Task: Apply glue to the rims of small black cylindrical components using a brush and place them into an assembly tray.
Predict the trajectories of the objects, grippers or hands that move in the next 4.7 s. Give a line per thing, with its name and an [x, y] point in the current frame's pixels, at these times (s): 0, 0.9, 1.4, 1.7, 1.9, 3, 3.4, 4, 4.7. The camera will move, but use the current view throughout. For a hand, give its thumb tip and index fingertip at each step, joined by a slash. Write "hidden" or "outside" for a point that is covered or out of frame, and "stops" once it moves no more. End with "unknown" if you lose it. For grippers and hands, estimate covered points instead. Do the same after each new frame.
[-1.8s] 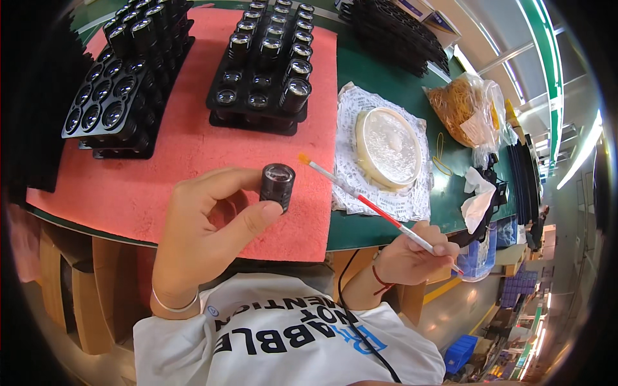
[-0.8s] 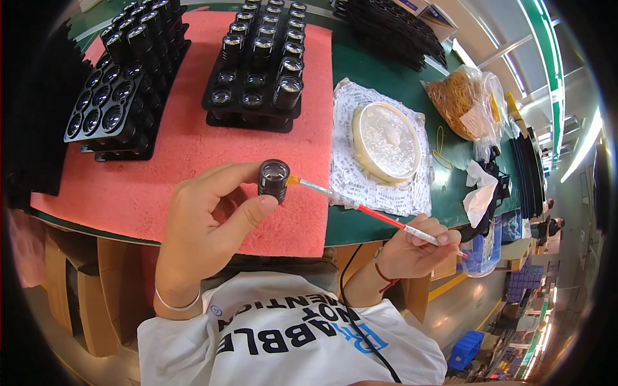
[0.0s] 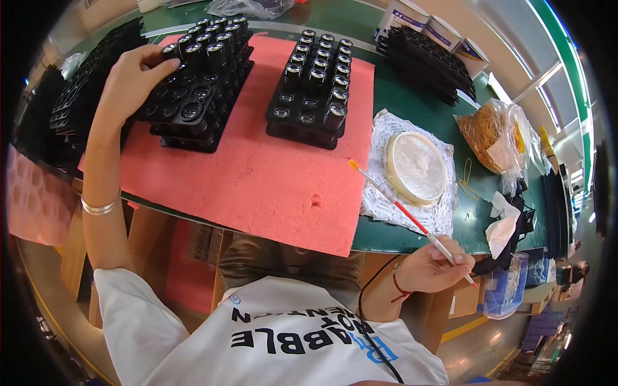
red and white glue brush: [409, 217] [433, 218] [452, 227] [445, 220] [414, 238] [409, 243] [406, 236] [416, 221] [412, 217]
black cylindrical component: [335, 116] [330, 113] [337, 209] [323, 185] [333, 188] [327, 183] [327, 185] [296, 168] [207, 67]
left hand: [174, 60]/[165, 61] [325, 122]/[315, 103] [332, 218]/[342, 200] [320, 201]/[314, 181] [335, 205]/[322, 187] [331, 200]/[316, 183] [331, 204]/[316, 185] [294, 183]/[284, 151] [202, 73]/[187, 63]
right hand: [471, 271]/[454, 261] [479, 279]/[465, 260] [480, 274]/[467, 259] [489, 274]/[473, 264] [484, 273]/[468, 265] [480, 275]/[464, 265] [477, 271]/[461, 261] [477, 270]/[461, 262] [473, 270]/[454, 259]

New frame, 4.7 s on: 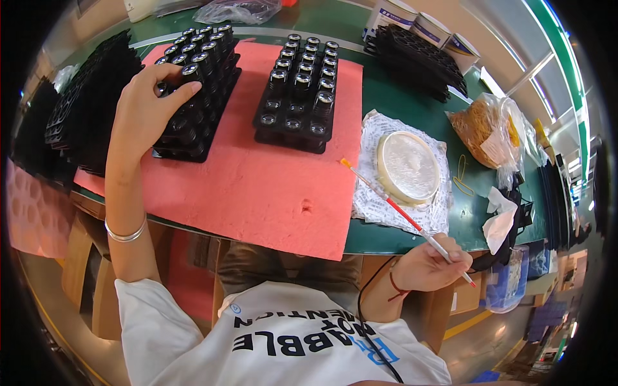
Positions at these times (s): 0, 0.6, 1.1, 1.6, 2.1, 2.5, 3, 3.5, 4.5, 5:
red and white glue brush: [406, 217] [410, 217] [443, 218] [446, 220] [402, 231] [403, 228] [399, 236] [400, 228] [399, 230] [404, 221]
black cylindrical component: [323, 103] [323, 103] [322, 122] [316, 197] [319, 189] [317, 188] [315, 186] [313, 183] [311, 191] [163, 113]
left hand: [188, 83]/[173, 75] [302, 122]/[283, 87] [320, 136]/[316, 118] [311, 213]/[311, 189] [319, 205]/[311, 189] [314, 206]/[310, 188] [316, 202]/[305, 185] [311, 198]/[307, 183] [308, 207]/[311, 186] [183, 125]/[167, 107]
right hand: [470, 267]/[451, 257] [469, 271]/[451, 259] [484, 272]/[469, 257] [495, 261]/[477, 250] [476, 259]/[459, 253] [475, 260]/[457, 253] [475, 268]/[457, 260] [470, 262]/[453, 256] [471, 262]/[452, 257] [470, 267]/[449, 258]

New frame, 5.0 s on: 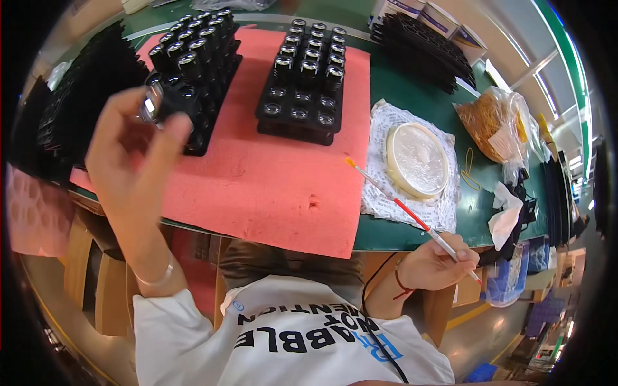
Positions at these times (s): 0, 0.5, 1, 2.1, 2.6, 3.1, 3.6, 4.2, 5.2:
red and white glue brush: [413, 216] [414, 215] [413, 218] [453, 224] [420, 242] [410, 242] [419, 230] [409, 245] [411, 247]
black cylindrical component: [160, 103] [165, 67] [172, 66] stops
black cylindrical component: [283, 68] [283, 68] [283, 68] [328, 202] [334, 201] [334, 203] [333, 204] [331, 198] [330, 197]
left hand: [183, 115]/[165, 97] [167, 76]/[155, 72] [204, 73]/[181, 51] [326, 213]/[327, 189] [332, 216]/[322, 191] [334, 218]/[325, 197] [331, 221]/[326, 197] [334, 214]/[323, 193] [334, 214]/[321, 193]
right hand: [477, 266]/[458, 256] [474, 266]/[454, 255] [472, 269]/[453, 255] [486, 264]/[471, 249] [483, 277]/[470, 267] [479, 278]/[462, 269] [476, 277]/[461, 266] [478, 275]/[465, 268] [480, 280]/[465, 270]

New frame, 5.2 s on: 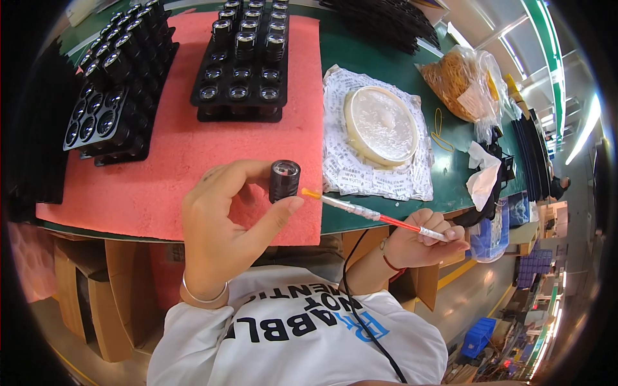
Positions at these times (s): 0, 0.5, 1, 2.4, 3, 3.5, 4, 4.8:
red and white glue brush: [386, 219] [375, 217] [379, 209] [385, 191] [385, 189] [390, 183] [402, 184] [426, 186]
black cylindrical component: [284, 180] [281, 181] [275, 178] [205, 166] [86, 78] [79, 83] stops
black cylindrical component: [245, 45] [245, 45] [245, 45] [245, 45] [245, 45] [245, 45] [248, 53] [280, 181]
left hand: [291, 199]/[272, 178] [292, 197]/[267, 180] [288, 196]/[261, 178] [220, 182]/[183, 149] [87, 89]/[78, 94] [206, 68]/[185, 40] [256, 69]/[243, 48] [277, 199]/[265, 178]
right hand: [467, 246]/[449, 238] [462, 250]/[439, 238] [458, 251]/[438, 237] [458, 240]/[436, 234] [457, 239]/[435, 231] [455, 245]/[438, 227] [457, 243]/[444, 224] [486, 234]/[468, 218]

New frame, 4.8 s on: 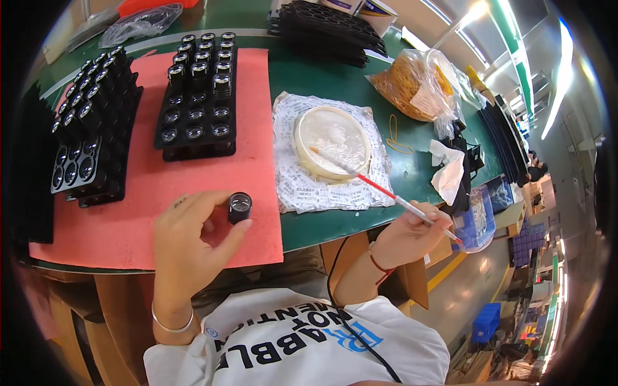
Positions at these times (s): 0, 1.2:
red and white glue brush: [384, 192] [346, 206]
right hand: [454, 226]/[431, 214] [428, 225]/[408, 223]

